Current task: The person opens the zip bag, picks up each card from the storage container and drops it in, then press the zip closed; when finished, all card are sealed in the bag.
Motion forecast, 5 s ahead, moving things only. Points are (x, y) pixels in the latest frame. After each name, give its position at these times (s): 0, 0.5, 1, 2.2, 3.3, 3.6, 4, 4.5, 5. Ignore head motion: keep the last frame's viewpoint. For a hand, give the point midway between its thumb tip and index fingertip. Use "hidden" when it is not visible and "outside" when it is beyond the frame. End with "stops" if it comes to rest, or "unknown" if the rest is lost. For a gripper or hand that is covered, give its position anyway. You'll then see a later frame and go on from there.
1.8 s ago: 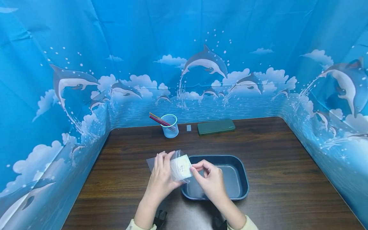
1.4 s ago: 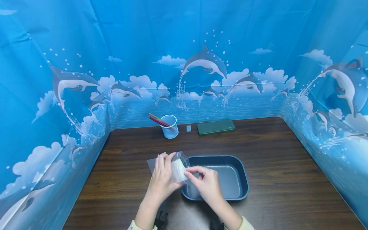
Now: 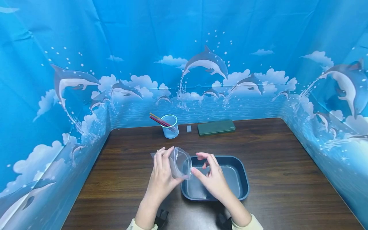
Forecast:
clear plastic zip bag: (177, 164) (184, 165) (189, 163) (197, 175) (198, 178) (197, 179) (196, 180) (195, 179) (193, 178)
left hand: (176, 163) (181, 164) (180, 159) (188, 163) (191, 166) (191, 167) (190, 168) (185, 167) (178, 166)
right hand: (189, 163) (182, 171) (192, 163) (197, 161) (195, 166) (194, 167) (193, 167) (195, 166) (200, 165)

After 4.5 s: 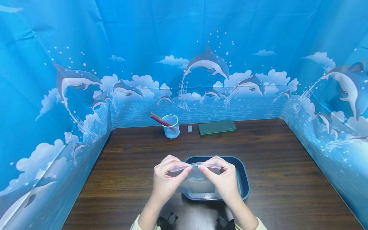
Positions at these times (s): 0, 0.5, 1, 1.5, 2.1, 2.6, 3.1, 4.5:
clear plastic zip bag: (196, 179) (194, 178) (194, 177) (193, 176) (191, 175) (186, 176) (173, 170) (161, 172)
left hand: (186, 167) (179, 165) (174, 164) (169, 163) (168, 161) (170, 164) (158, 157) (143, 156)
right hand: (196, 166) (201, 165) (204, 163) (204, 163) (202, 161) (198, 160) (187, 172) (177, 186)

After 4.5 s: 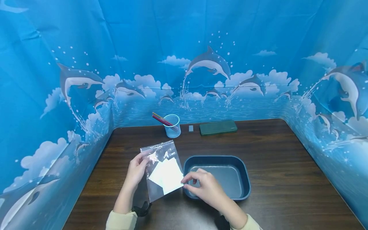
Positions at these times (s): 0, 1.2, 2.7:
clear plastic zip bag: (162, 171) (160, 178) (162, 180)
left hand: (145, 155) (146, 162) (147, 163)
right hand: (178, 185) (171, 194) (170, 197)

